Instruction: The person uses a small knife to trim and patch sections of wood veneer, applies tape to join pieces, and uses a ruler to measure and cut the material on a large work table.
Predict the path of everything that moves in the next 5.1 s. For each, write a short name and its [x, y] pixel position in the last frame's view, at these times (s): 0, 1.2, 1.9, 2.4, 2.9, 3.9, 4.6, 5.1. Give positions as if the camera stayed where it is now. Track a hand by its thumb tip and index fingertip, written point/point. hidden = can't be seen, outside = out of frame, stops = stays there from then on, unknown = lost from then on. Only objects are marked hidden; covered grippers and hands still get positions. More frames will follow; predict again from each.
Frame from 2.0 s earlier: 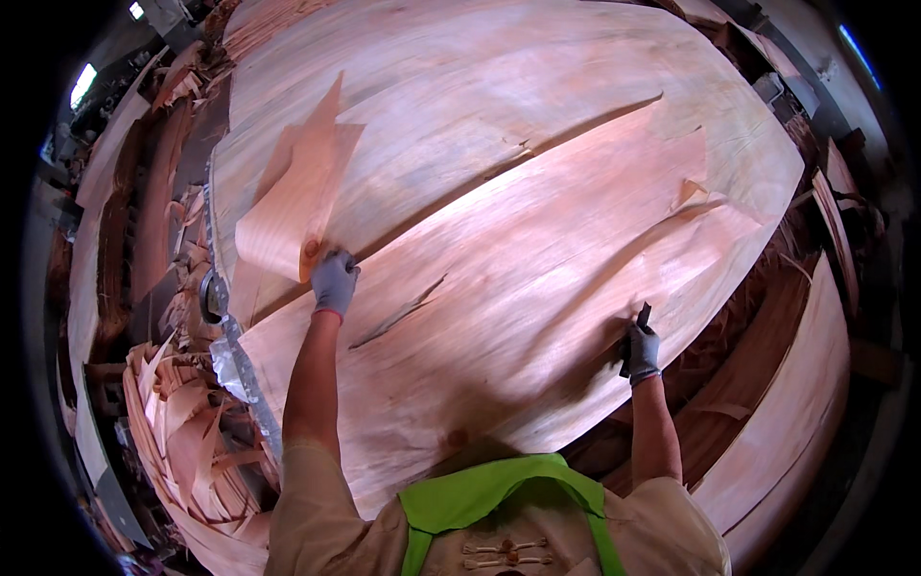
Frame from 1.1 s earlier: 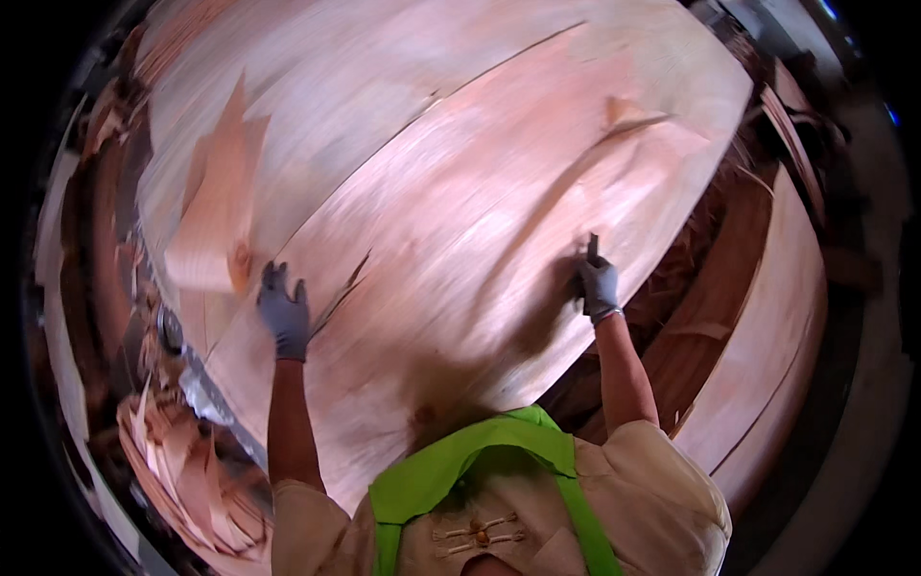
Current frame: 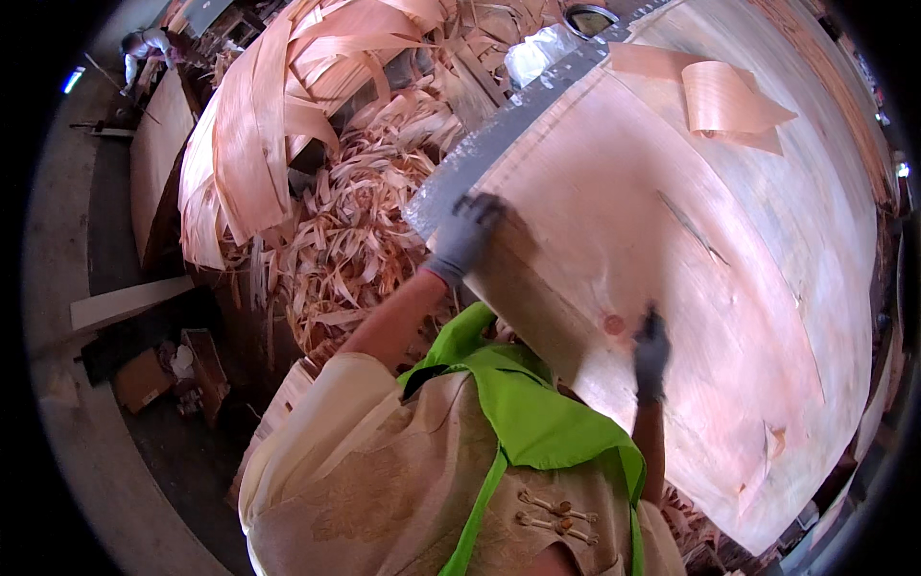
small black knife: [651, 317] [512, 243] [614, 338] [617, 336] [702, 414] [734, 446] [731, 442] [743, 435]
left hand: [491, 230]/[498, 212] [478, 193]/[481, 186] [474, 193]/[476, 186] [610, 304]/[628, 276] [593, 297]/[615, 272] [692, 398]/[716, 382] [750, 425]/[763, 414] [752, 427]/[763, 414]
right hand: [647, 327]/[653, 305] [518, 250]/[513, 243] [619, 351]/[618, 348] [629, 350]/[633, 347] [703, 415]/[703, 409] [737, 452]/[736, 447] [738, 446]/[739, 441] [745, 431]/[743, 426]

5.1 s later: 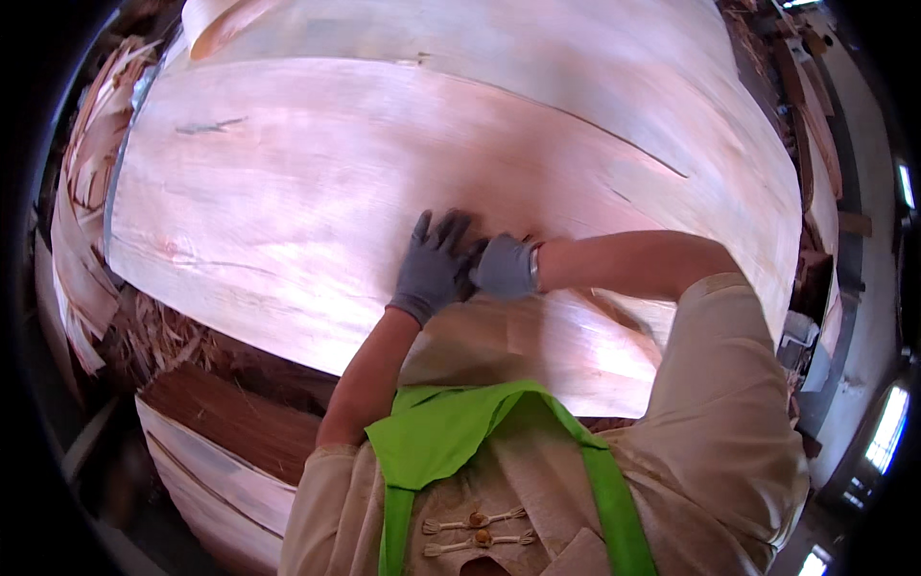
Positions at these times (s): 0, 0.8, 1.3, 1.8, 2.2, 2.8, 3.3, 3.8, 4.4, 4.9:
small black knife: [486, 281] [518, 251] [603, 220] [631, 206] [453, 88] [433, 74] [460, 85] [530, 130] [612, 246] [640, 158]
left hand: [473, 263]/[486, 234] [500, 224]/[503, 191] [494, 230]/[498, 194] [491, 202]/[492, 171] [402, 96]/[398, 76] [411, 84]/[392, 57] [417, 89]/[410, 65] [511, 136]/[509, 97] [508, 136]/[513, 106] [510, 137]/[513, 106]
right hand: [493, 275]/[488, 268] [542, 239]/[542, 234] [613, 223]/[602, 220] [636, 213]/[636, 210] [461, 97]/[470, 97] [446, 83]/[454, 86] [472, 95]/[481, 99] [548, 144]/[550, 142] [617, 259]/[623, 261] [634, 177]/[642, 158]

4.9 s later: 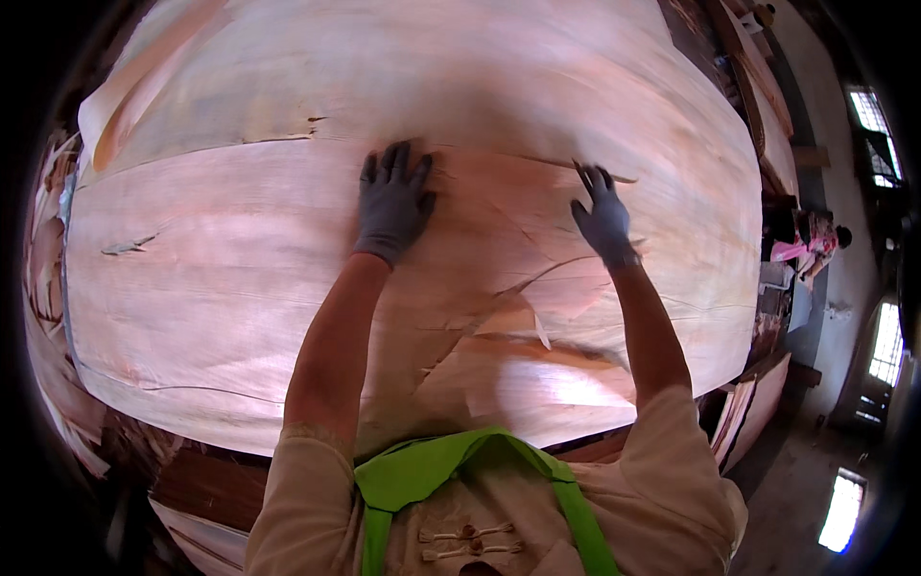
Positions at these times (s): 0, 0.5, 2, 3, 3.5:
small black knife: [581, 176] [604, 280] [485, 351] [270, 125] hidden
long curled veneer offcut: [540, 343] [547, 333] [678, 288] stops
left hand: [430, 190]/[427, 153] [428, 190]/[417, 144] [240, 387]/[208, 368] [155, 431]/[129, 411] unknown
right hand: [578, 199]/[584, 176] [595, 304]/[592, 296] [489, 356]/[482, 352] [237, 170]/[242, 114] unknown

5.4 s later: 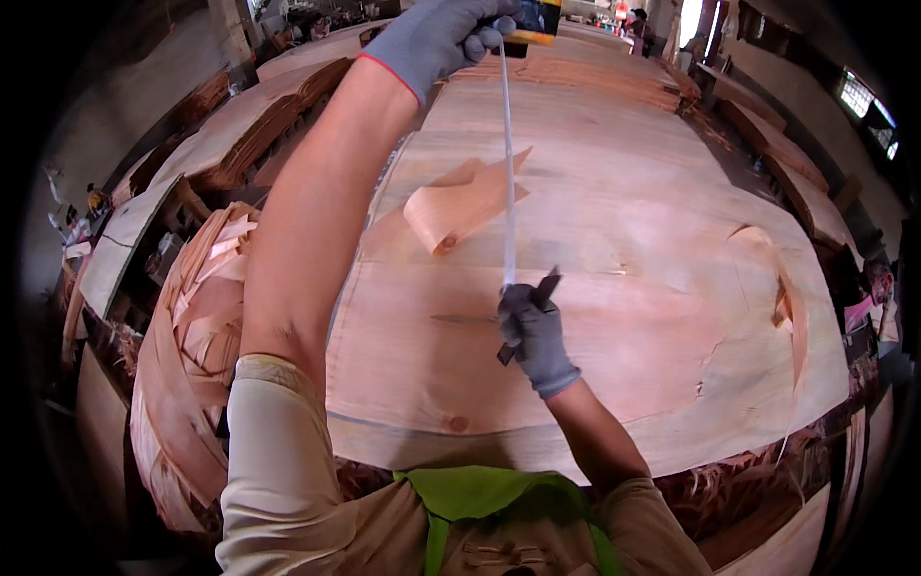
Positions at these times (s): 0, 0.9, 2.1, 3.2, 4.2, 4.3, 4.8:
small black knife: [532, 310] [647, 390] [396, 458] [363, 412] [431, 440] [427, 460] [521, 436]
white tape strip: [508, 173] [612, 388] [375, 451] [345, 453] [411, 443] [414, 458] [498, 432]
left hand: [512, 8]/[517, 16] [307, 410]/[300, 405] [331, 414]/[324, 409] [335, 420]/[347, 409] [392, 439]/[408, 430] [394, 440]/[410, 430] [466, 438]/[486, 428]
right hand: [511, 295]/[505, 294] [610, 410]/[620, 401] [381, 463]/[385, 468] [347, 417]/[353, 425] [410, 448]/[420, 435] [408, 465]/[415, 455] [504, 442]/[505, 443]

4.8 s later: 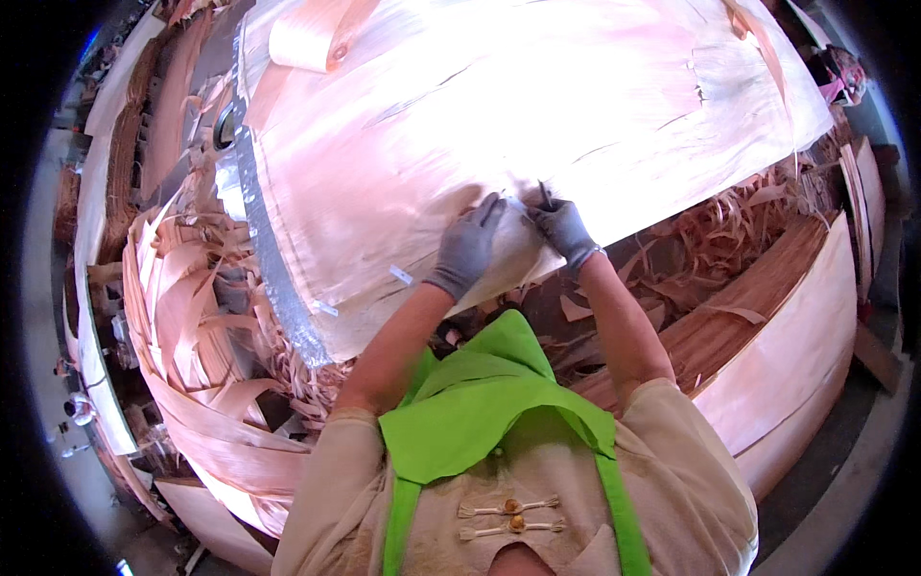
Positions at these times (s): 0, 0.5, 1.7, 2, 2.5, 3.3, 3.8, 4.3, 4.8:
small black knife: [545, 199] [569, 248] [662, 136] [682, 164] [700, 91] [703, 107] [686, 101] [710, 99] outside
white tape strip: [518, 206] [554, 231] [651, 139] [668, 167] [688, 94] [693, 111] [688, 108] [697, 96] [694, 99]
left hand: [488, 232]/[504, 207] [506, 223]/[518, 201] [637, 151]/[652, 131] [645, 150]/[656, 133] [675, 115]/[678, 102] [682, 110]/[684, 100] [688, 121]/[694, 103] [660, 99]/[658, 70] [487, 100]/[465, 73]
right hand: [531, 215]/[531, 217] [563, 250]/[558, 233] [658, 138]/[652, 136] [674, 160]/[666, 156] [691, 93]/[687, 91] [694, 110]/[691, 116] [684, 106]/[680, 99] [703, 101]/[706, 103] outside

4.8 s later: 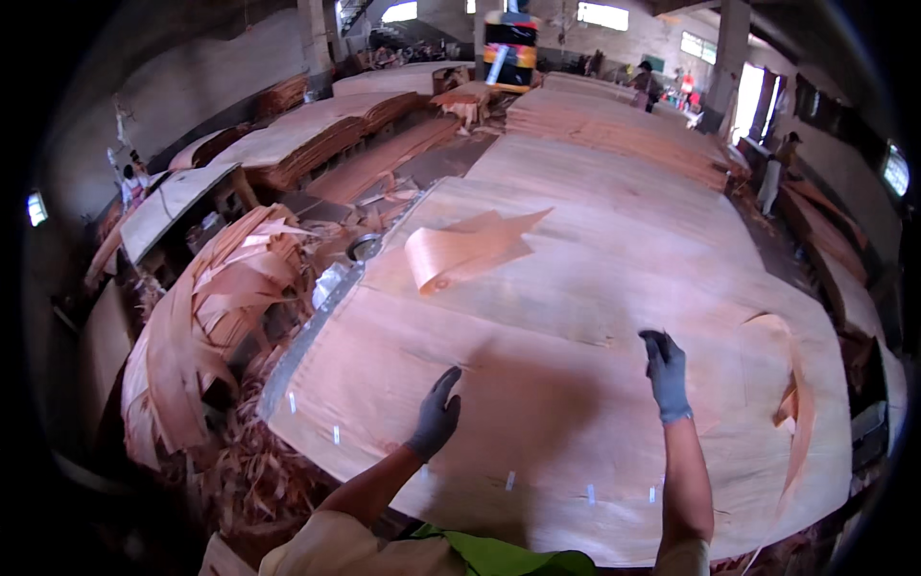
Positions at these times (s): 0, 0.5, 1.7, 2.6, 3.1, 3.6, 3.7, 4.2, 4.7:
small black knife: [651, 346] [565, 146] [455, 328] [681, 434] [718, 453] [723, 446] [722, 445] [709, 463] [689, 485]
black and yellow tape dispenser: [509, 52] [509, 52] [463, 74] [756, 202] [756, 202] hidden hidden hidden hidden
white tape strip: hidden hidden [425, 271] [659, 241] [722, 433] [718, 421] [715, 422] [701, 437] [684, 461]
left hand: [455, 398]/[457, 373] [293, 345]/[293, 325] [395, 170]/[414, 167] [480, 129]/[485, 117] [724, 425]/[727, 422] [691, 422]/[701, 417] [696, 425]/[707, 420] [697, 418]/[712, 410] [691, 447]/[700, 443]
right hand: [648, 342]/[642, 340] [541, 129]/[550, 135] [442, 322]/[441, 323] [681, 432]/[674, 427] [713, 453]/[719, 441] [718, 432]/[715, 438] [717, 431]/[713, 437] [705, 447]/[701, 451] [687, 467]/[682, 472]

